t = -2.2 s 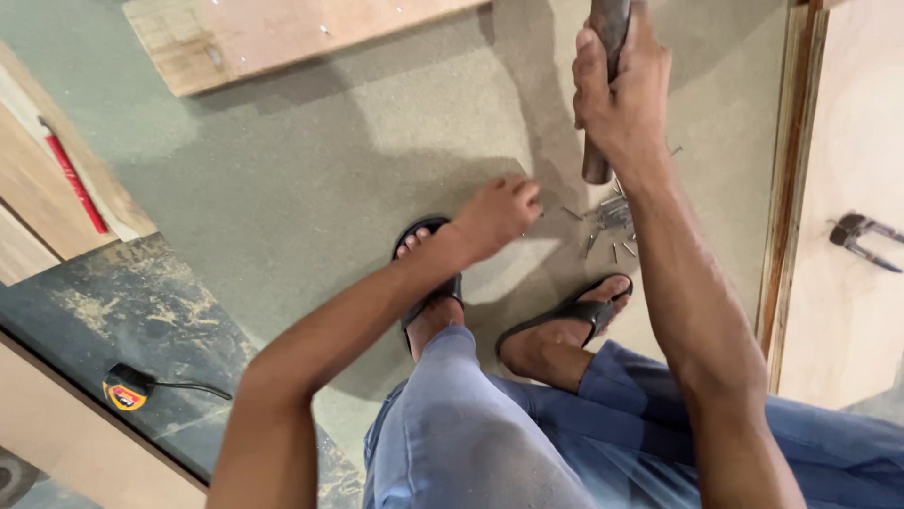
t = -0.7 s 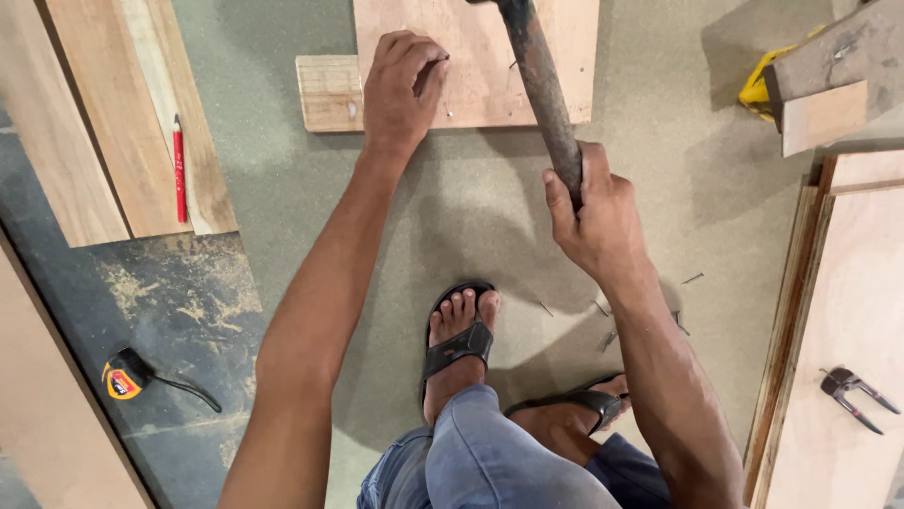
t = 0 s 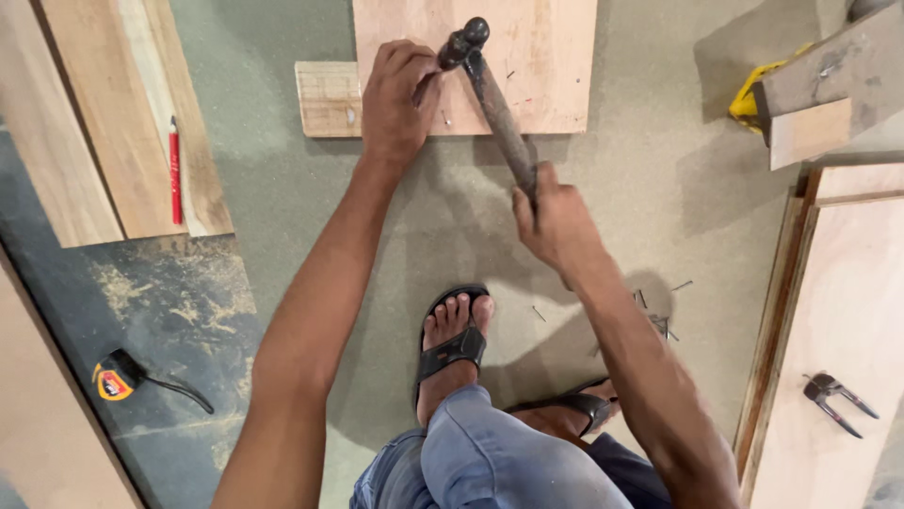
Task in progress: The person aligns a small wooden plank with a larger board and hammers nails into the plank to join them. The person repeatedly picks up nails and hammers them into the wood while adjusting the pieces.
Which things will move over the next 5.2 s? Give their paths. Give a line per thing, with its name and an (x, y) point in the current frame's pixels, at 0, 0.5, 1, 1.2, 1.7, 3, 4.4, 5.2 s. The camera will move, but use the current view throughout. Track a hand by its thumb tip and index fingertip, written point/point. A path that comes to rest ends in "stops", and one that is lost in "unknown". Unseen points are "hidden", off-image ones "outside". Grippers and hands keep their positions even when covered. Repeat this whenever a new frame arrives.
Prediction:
ball-peen hammer with wooden handle: (506, 131) (514, 133) (616, 98) (547, 137) (515, 137) (510, 157) (514, 119) (593, 128)
left hand: (442, 78)/(437, 70) (440, 78)/(435, 70) (413, 183)/(425, 137) (407, 188)/(421, 140) (402, 187)/(424, 139) (404, 178)/(425, 137) (403, 173)/(423, 131) (403, 173)/(421, 127)
right hand: (520, 183)/(540, 169) (522, 183)/(542, 168) (585, 195)/(605, 180) (550, 202)/(572, 183) (533, 187)/(550, 171) (527, 202)/(543, 182) (518, 182)/(539, 165) (585, 184)/(607, 172)

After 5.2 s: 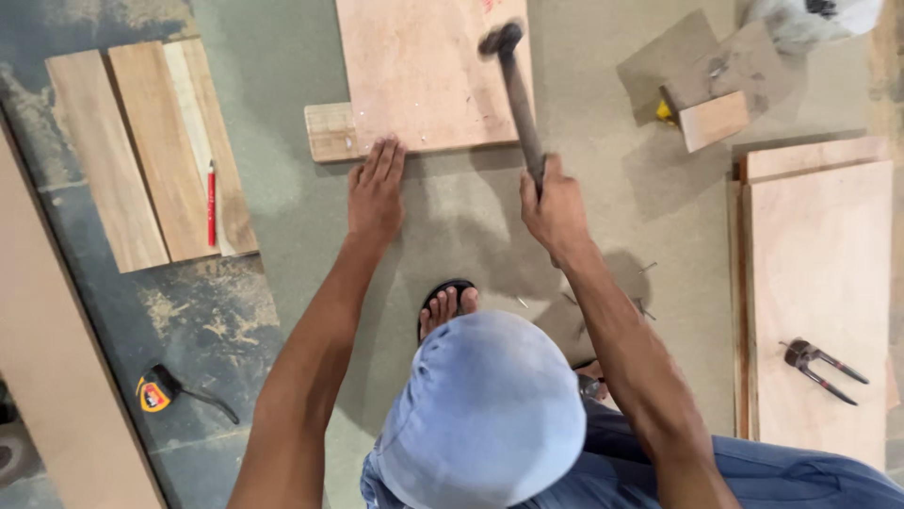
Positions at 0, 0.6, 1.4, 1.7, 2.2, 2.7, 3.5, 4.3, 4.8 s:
ball-peen hammer with wooden handle: (524, 127) (573, 125) (511, 125) (519, 110) (525, 110) (518, 102) (538, 117) (540, 120) (496, 140)
left hand: (385, 186)/(397, 147) (395, 183)/(403, 143) (387, 180)/(400, 137) (387, 167)/(399, 131) stops
right hand: (525, 172)/(542, 162) (547, 180)/(565, 167) (517, 158)/(532, 146) (520, 162)/(535, 152) (525, 164)/(540, 154) (520, 156)/(537, 147) (523, 164)/(539, 155) (521, 164)/(537, 155) (506, 171)/(522, 162)

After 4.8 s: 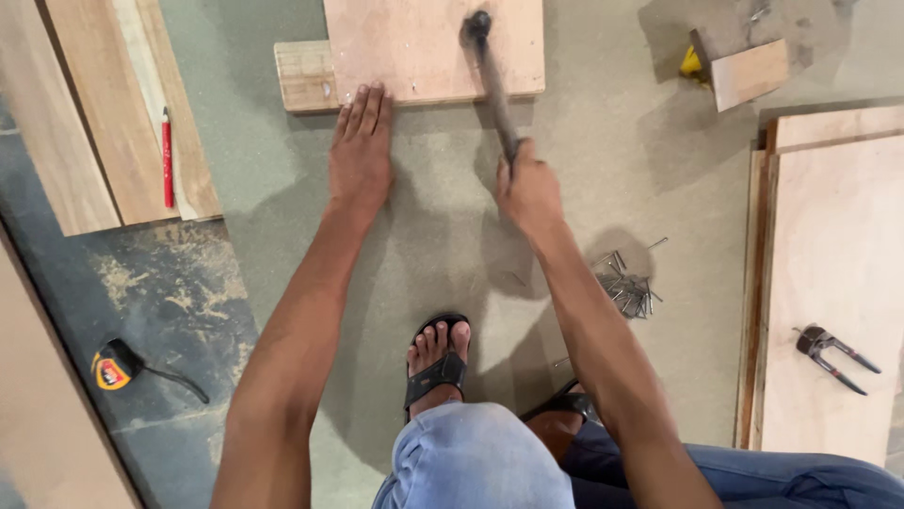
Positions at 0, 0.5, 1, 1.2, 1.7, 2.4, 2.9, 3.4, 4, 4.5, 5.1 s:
ball-peen hammer with wooden handle: (500, 110) (488, 120) (472, 95) (549, 141) (453, 136) (549, 115) (546, 172) (530, 136) (546, 133) (502, 120) (565, 63)
left hand: (372, 141)/(387, 93) (371, 138)/(387, 85) (367, 143)/(387, 86) (363, 139)/(370, 81) (361, 141)/(367, 79) (362, 138)/(367, 82) (357, 139)/(365, 81) (360, 140)/(362, 84) (364, 139)/(359, 88) (359, 136)/(360, 84) (311, 109)/(303, 75)
right hand: (510, 148)/(530, 137) (492, 166)/(506, 159) (496, 174)/(511, 161) (499, 176)/(513, 163) (476, 183)/(491, 164) (492, 182)/(508, 167) (491, 191)/(497, 179) (483, 186)/(497, 172) (490, 188)/(499, 178) (509, 166)/(522, 159) (513, 79)/(523, 52)

